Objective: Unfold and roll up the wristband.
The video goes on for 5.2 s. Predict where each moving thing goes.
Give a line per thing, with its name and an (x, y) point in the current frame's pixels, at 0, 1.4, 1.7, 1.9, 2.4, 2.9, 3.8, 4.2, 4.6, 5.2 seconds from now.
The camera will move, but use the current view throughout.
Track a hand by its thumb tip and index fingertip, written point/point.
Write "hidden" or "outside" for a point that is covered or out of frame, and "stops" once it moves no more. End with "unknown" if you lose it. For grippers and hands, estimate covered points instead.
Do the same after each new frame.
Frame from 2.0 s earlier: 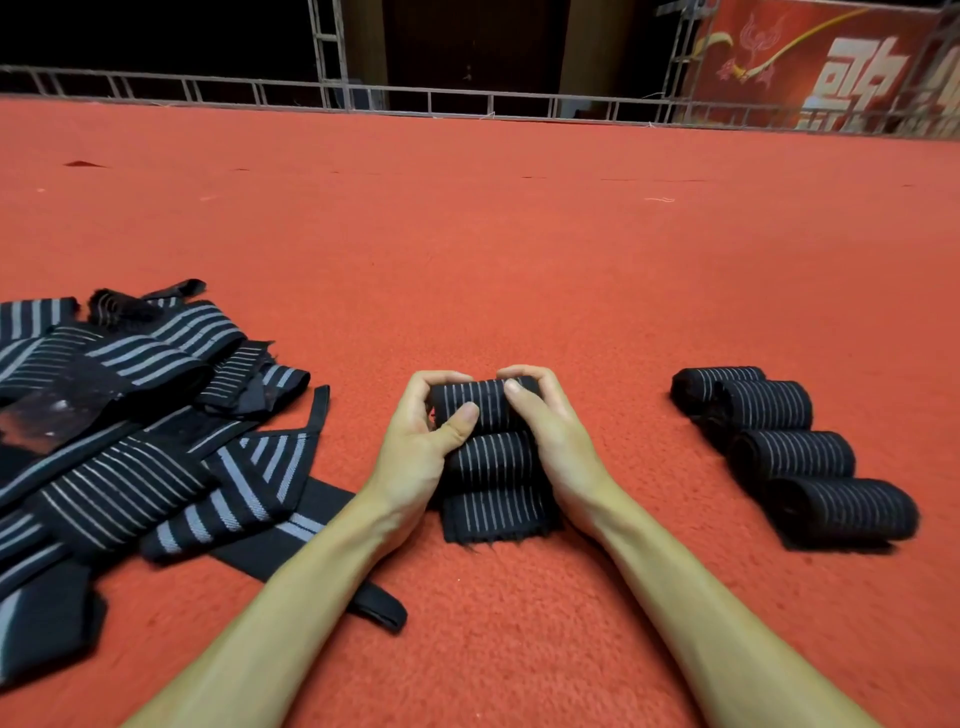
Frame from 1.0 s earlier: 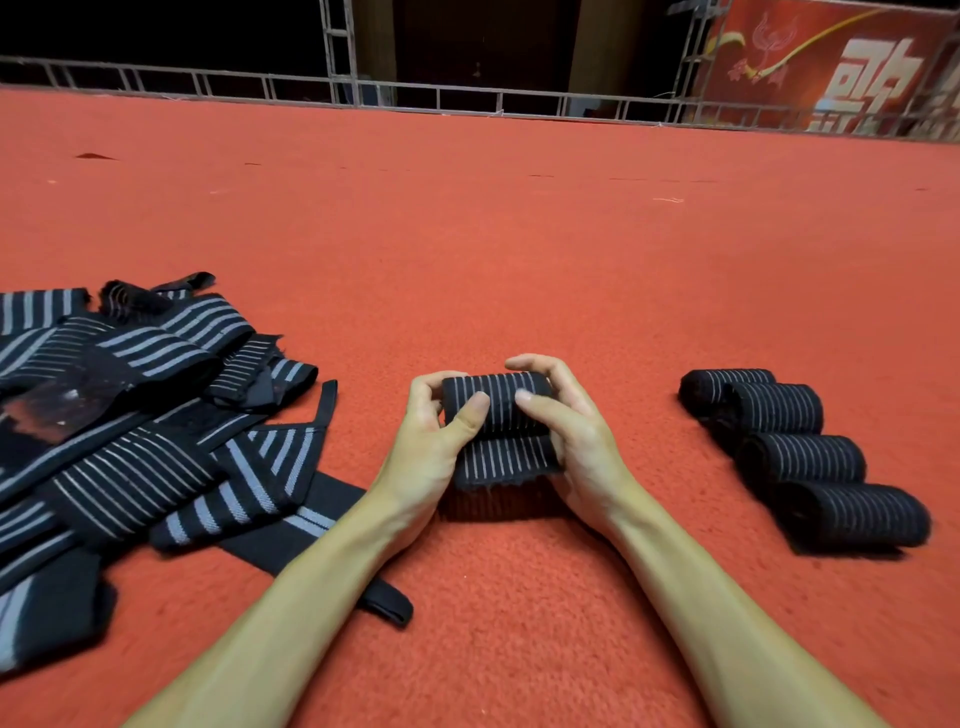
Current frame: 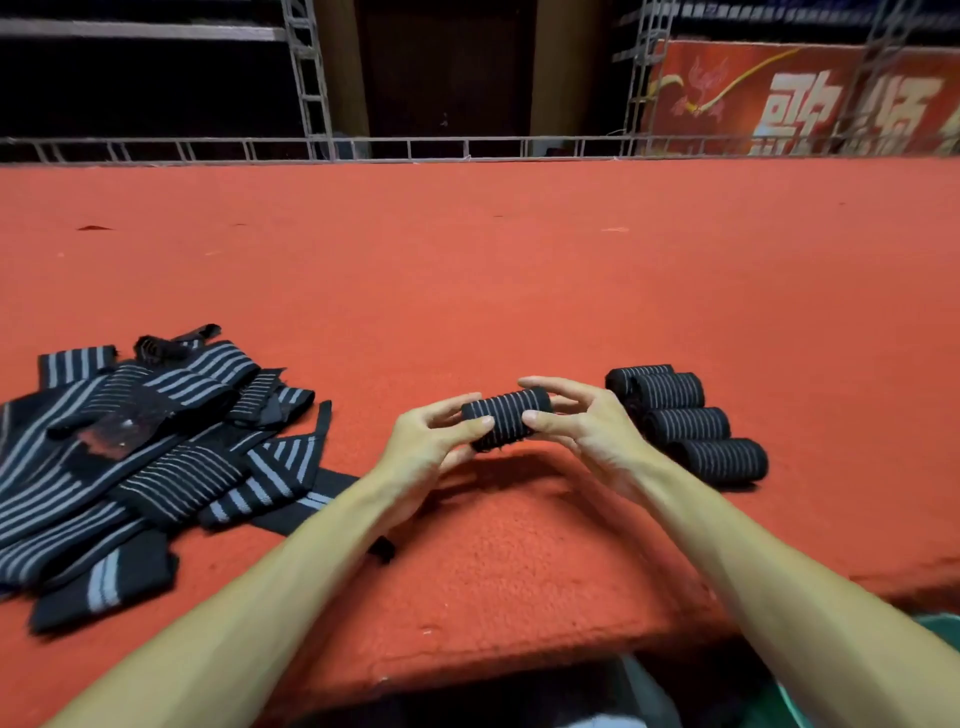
black wristband with thin stripes: (506, 417) (738, 512) (750, 505) stops
black wristband with thin stripes: (180, 480) (180, 480) (180, 480) (180, 480) (147, 482) (209, 450) (500, 515) (394, 517) stops
black wristband with wide gray stripes: hidden hidden hidden hidden hidden hidden (295, 576) (293, 562) (295, 539) (419, 489)
left hand: (491, 425)/(486, 401) (637, 479)/(643, 449) (408, 487)/(431, 458) (241, 499)/(266, 477) (145, 490)/(151, 467) (230, 469)/(242, 432) (357, 458)/(333, 417) (338, 445)/(319, 418) (322, 452)/(306, 415) (337, 437)/(345, 399)
right hand: (522, 422)/(518, 387) (713, 473)/(706, 429) (506, 466)/(500, 438) (365, 465)/(367, 450) (198, 471)/(226, 472) (322, 403)/(309, 410) (421, 451)/(421, 432) (356, 443)/(398, 418) (356, 444)/(374, 424) (463, 405)/(443, 377)

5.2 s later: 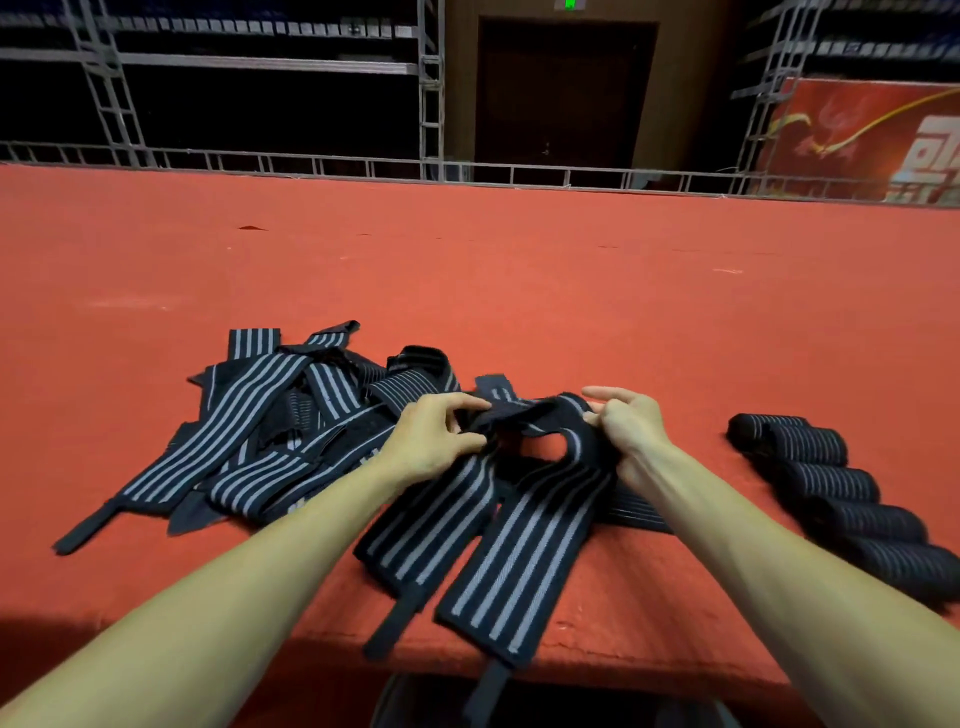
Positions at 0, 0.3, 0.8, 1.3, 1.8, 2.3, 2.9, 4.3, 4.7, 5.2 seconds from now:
black wristband with thin stripes: (630, 507) (630, 507) (630, 507) (471, 470) (478, 506) (466, 475) stops
black wristband with wide gray stripes: (547, 495) (590, 496) (623, 491) (643, 499) (661, 511) (701, 527) (775, 543) (685, 527) (653, 487) (653, 487)
black wristband with wide gray stripes: (432, 518) (429, 507) (375, 503) (369, 461) (369, 461) (369, 461) (369, 461) (369, 461) (369, 461) (390, 484)
left hand: (483, 435)/(491, 403) (458, 415)/(491, 398) (366, 427)/(382, 415) (572, 490)/(573, 462) (494, 467)/(508, 473) (665, 511)/(649, 479) (690, 398)/(713, 440) (552, 417)/(568, 406) (388, 456)/(397, 433) (385, 420)/(398, 399)
right hand: (595, 424)/(578, 396) (610, 431)/(603, 421) (649, 446)/(646, 458) (663, 449)/(661, 459) (681, 483)/(676, 485) (706, 466)/(685, 452) (732, 448)/(699, 405) (649, 432)/(642, 406) (466, 430)/(456, 422) (430, 438)/(436, 445)

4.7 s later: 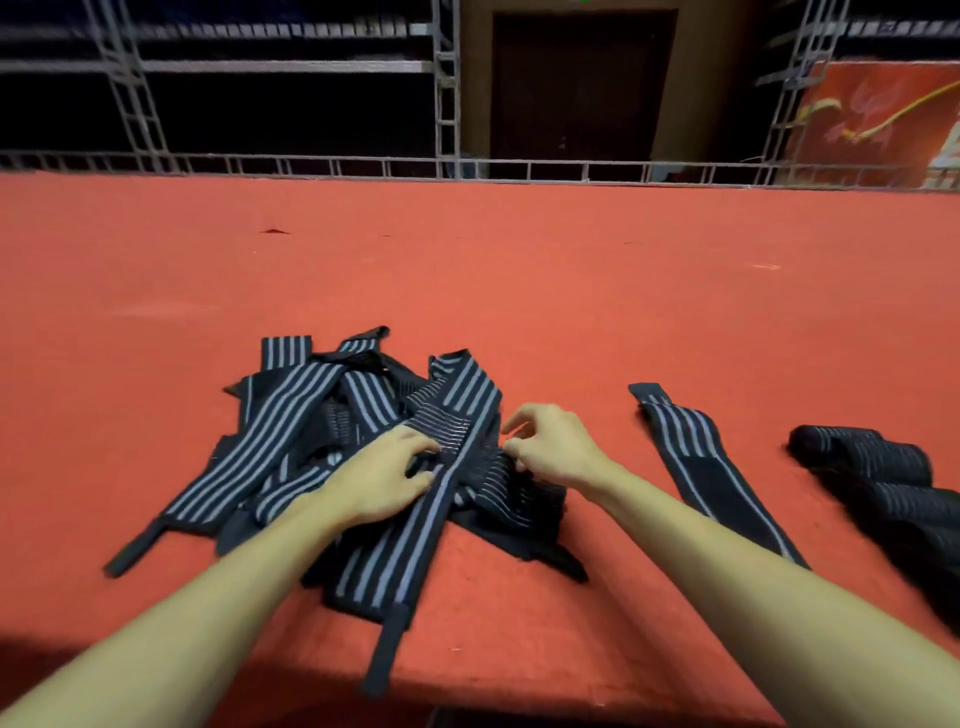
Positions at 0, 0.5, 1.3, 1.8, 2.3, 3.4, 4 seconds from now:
black wristband with wide gray stripes: (427, 488) (423, 496) (407, 470) (550, 387) (602, 519) (543, 435) (701, 383)
left hand: (431, 473)/(438, 447) (425, 434)/(437, 411) (360, 430)/(386, 426) (459, 390)/(480, 413) (607, 498)/(601, 485) (468, 438)/(470, 407) (675, 462)/(671, 438)
right hand: (512, 445)/(500, 437) (473, 452)/(479, 460) (431, 477)/(417, 481) (601, 369)/(580, 364) (697, 516)/(657, 522) (547, 377)/(531, 382) (735, 278)/(724, 266)

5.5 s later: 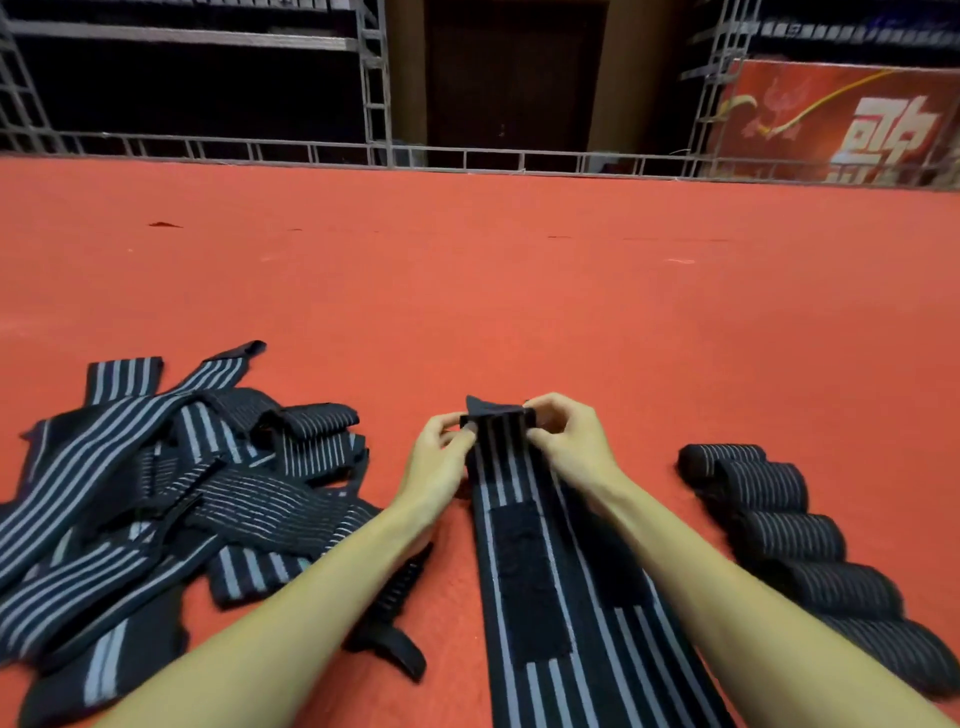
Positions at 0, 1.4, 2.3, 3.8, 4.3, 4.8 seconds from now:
black wristband with wide gray stripes: (622, 585) (622, 585) (606, 552) (565, 556) (527, 557) (527, 547)
black wristband with wide gray stripes: (525, 570) (523, 583) (519, 551) (484, 450) (485, 568) (489, 556)
left hand: (472, 421)/(475, 417) (462, 416)/(465, 408) (511, 473)/(524, 456) (543, 521)/(548, 509) (468, 422)/(470, 420) (472, 419)/(475, 413)
right hand: (531, 437)/(517, 418) (507, 451)/(497, 448) (560, 404)/(567, 414) (558, 395)/(549, 383) (514, 436)/(512, 426) (516, 418)/(512, 416)

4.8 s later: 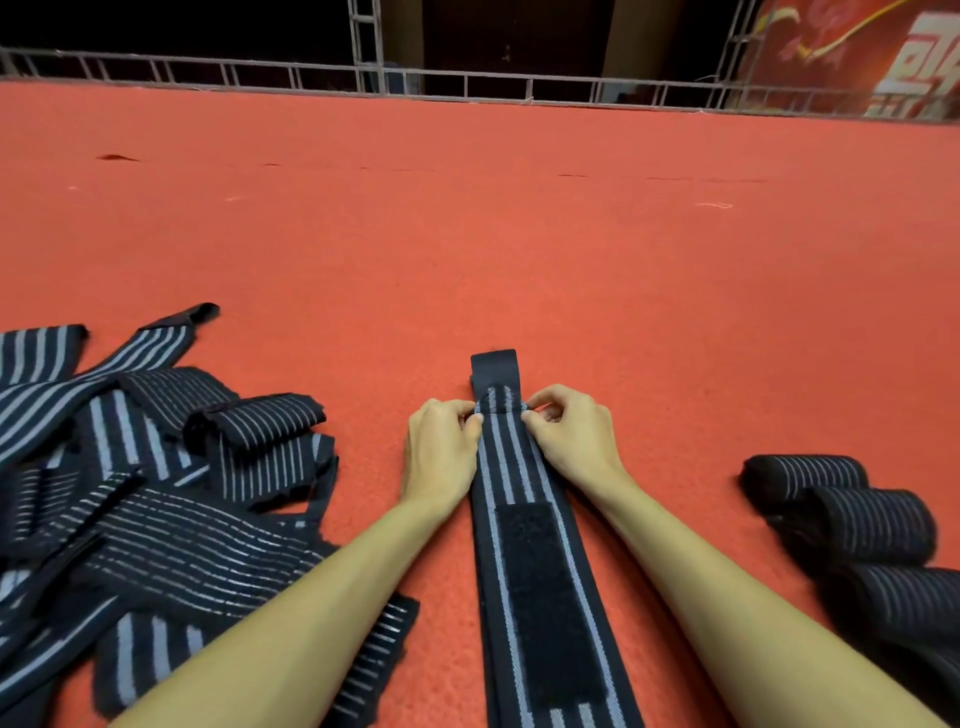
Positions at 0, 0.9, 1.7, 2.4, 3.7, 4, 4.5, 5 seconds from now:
black wristband with wide gray stripes: (543, 578) (566, 662) hidden (552, 663) (559, 649) (563, 645) (557, 603) (560, 597)
black wristband with wide gray stripes: (495, 593) (549, 656) outside (548, 670) (557, 660) (560, 657) (555, 614) (558, 610)
left hand: (474, 412)/(478, 402) (498, 338)/(510, 346) (650, 341)/(737, 393) (521, 447)/(528, 425) (535, 496)/(540, 451) (544, 497)/(545, 458) (535, 487)/(530, 438) (531, 502)/(554, 472)
right hand: (530, 411)/(524, 408) (560, 351)/(578, 328) (808, 348)/(741, 333) (566, 455)/(562, 431) (555, 466)/(550, 466) (556, 483)/(557, 464) (547, 510)/(565, 429) (565, 452)/(559, 459)

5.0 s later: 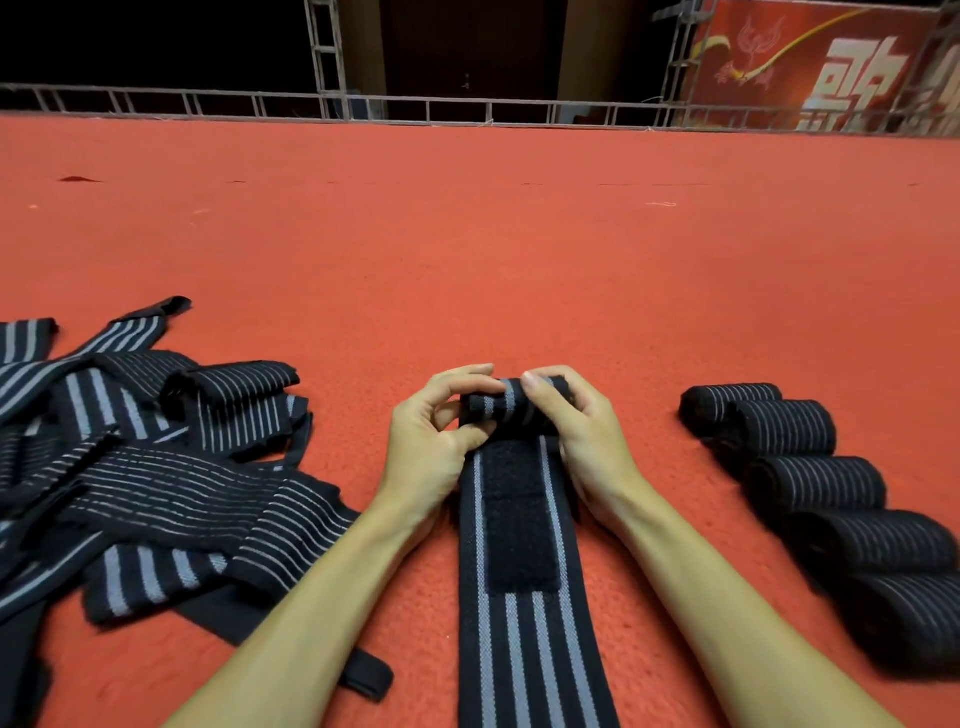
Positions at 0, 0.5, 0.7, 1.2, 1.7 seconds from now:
black wristband with wide gray stripes: (519, 503) (513, 477) (511, 468) (516, 462) (506, 444)
black wristband with wide gray stripes: (516, 506) (510, 480) (508, 471) (513, 465) (506, 447)
left hand: (492, 430)/(506, 388) (498, 394)/(482, 372) (498, 402)/(482, 364) (516, 429)/(508, 367) (494, 369)/(483, 385)
right hand: (517, 376)/(514, 388) (507, 418)/(526, 350) (510, 412)/(530, 343) (530, 364)/(516, 386) (504, 404)/(505, 381)

